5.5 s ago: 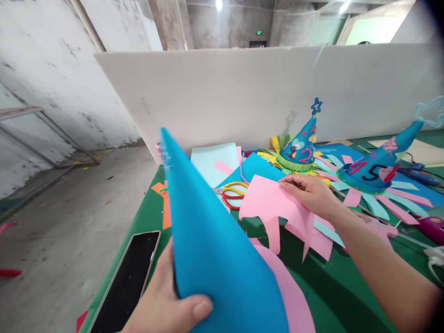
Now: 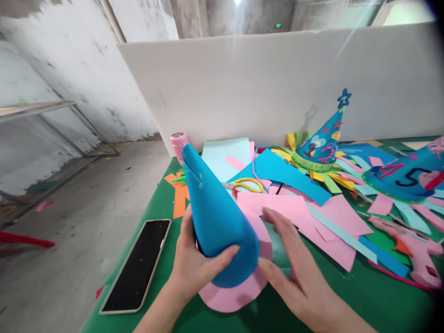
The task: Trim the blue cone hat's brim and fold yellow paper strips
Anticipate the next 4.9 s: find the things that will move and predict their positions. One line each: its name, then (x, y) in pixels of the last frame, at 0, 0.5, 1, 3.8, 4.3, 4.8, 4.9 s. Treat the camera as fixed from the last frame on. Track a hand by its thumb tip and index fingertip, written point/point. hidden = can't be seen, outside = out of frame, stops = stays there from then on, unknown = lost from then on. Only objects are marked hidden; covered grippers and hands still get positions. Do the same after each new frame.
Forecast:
blue cone hat with pink brim: (222, 231) (230, 234) (230, 237) (218, 240) stops
left hand: (232, 241)/(198, 201) (211, 237)/(212, 210) (232, 253)/(209, 211) (162, 235)/(178, 218) (162, 234)/(177, 218) (177, 230)/(188, 216) (180, 228)/(191, 214)
right hand: (265, 260)/(267, 216) (250, 223)/(242, 201) (247, 229)/(240, 204) unknown

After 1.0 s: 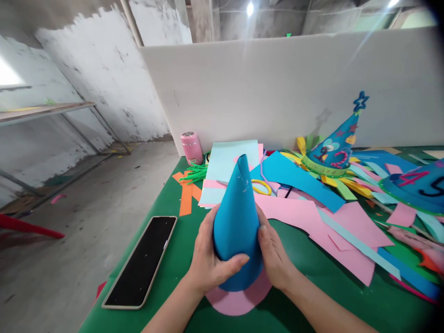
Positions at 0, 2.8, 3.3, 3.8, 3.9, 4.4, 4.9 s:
blue cone hat with pink brim: (239, 236) (226, 238) (226, 238) (226, 238) (226, 238) (231, 237) (242, 231)
left hand: (241, 253)/(218, 208) (172, 228)/(187, 212) (172, 227)/(186, 213) (186, 225)/(197, 212) (188, 223)/(199, 211) (202, 224)/(211, 218) (214, 221)/(221, 211)

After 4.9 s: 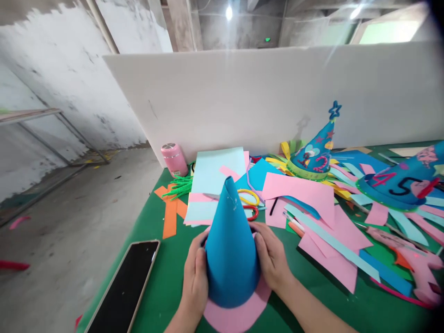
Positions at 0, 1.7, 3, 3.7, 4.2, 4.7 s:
blue cone hat with pink brim: (231, 254) (240, 279) stops
yellow paper sheet: hidden hidden hidden (207, 206) (210, 201) (209, 191)
pink paper sheet: (201, 198) (201, 198) (208, 195) (222, 187) (220, 183) hidden
left hand: (200, 247)/(209, 232) (196, 198)/(192, 195) (199, 186)/(203, 188) (197, 197)/(200, 198) (198, 194)/(198, 195) (199, 192)/(200, 193)

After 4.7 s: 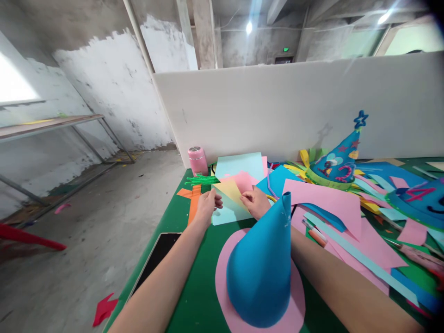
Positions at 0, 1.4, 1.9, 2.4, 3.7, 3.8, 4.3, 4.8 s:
yellow paper sheet: (230, 191) (225, 197) (224, 206) (221, 215) (221, 210) (222, 213) (222, 207) (222, 202)
pink paper sheet: hidden (234, 189) (232, 192) (224, 196) (223, 198) (223, 199) (225, 201) (228, 194)
left hand: (221, 191)/(221, 193) (222, 223)/(220, 216) (215, 205)/(212, 203) (217, 192)/(216, 193) (213, 202)/(212, 200) (215, 211)/(214, 209) (217, 213)/(215, 211) (214, 208)/(212, 204)

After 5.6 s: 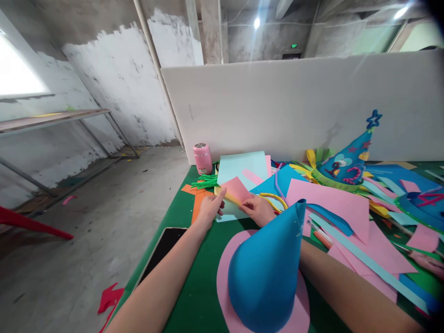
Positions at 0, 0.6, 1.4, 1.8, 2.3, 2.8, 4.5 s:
yellow paper sheet: (231, 199) (231, 195) (237, 182) (239, 179) (242, 176) (248, 170) hidden
pink paper sheet: (237, 189) (242, 182) (247, 176) (253, 172) hidden hidden (235, 191)
left hand: (225, 195)/(224, 198) (225, 190)/(227, 191) (236, 202)/(234, 197) (238, 210)/(235, 202) (237, 203)/(233, 194) (233, 197)/(229, 190) (228, 195)/(225, 191)
right hand: (240, 208)/(242, 207) (244, 204)/(245, 199) (246, 195)/(248, 196) (250, 188)/(251, 194) (255, 175)/(254, 181) (272, 159)/(270, 165) unknown

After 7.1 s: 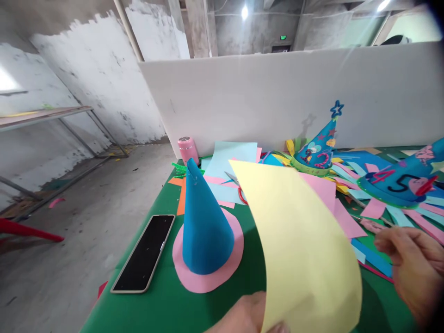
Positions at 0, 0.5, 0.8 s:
yellow paper sheet: hidden (309, 242) (297, 255)

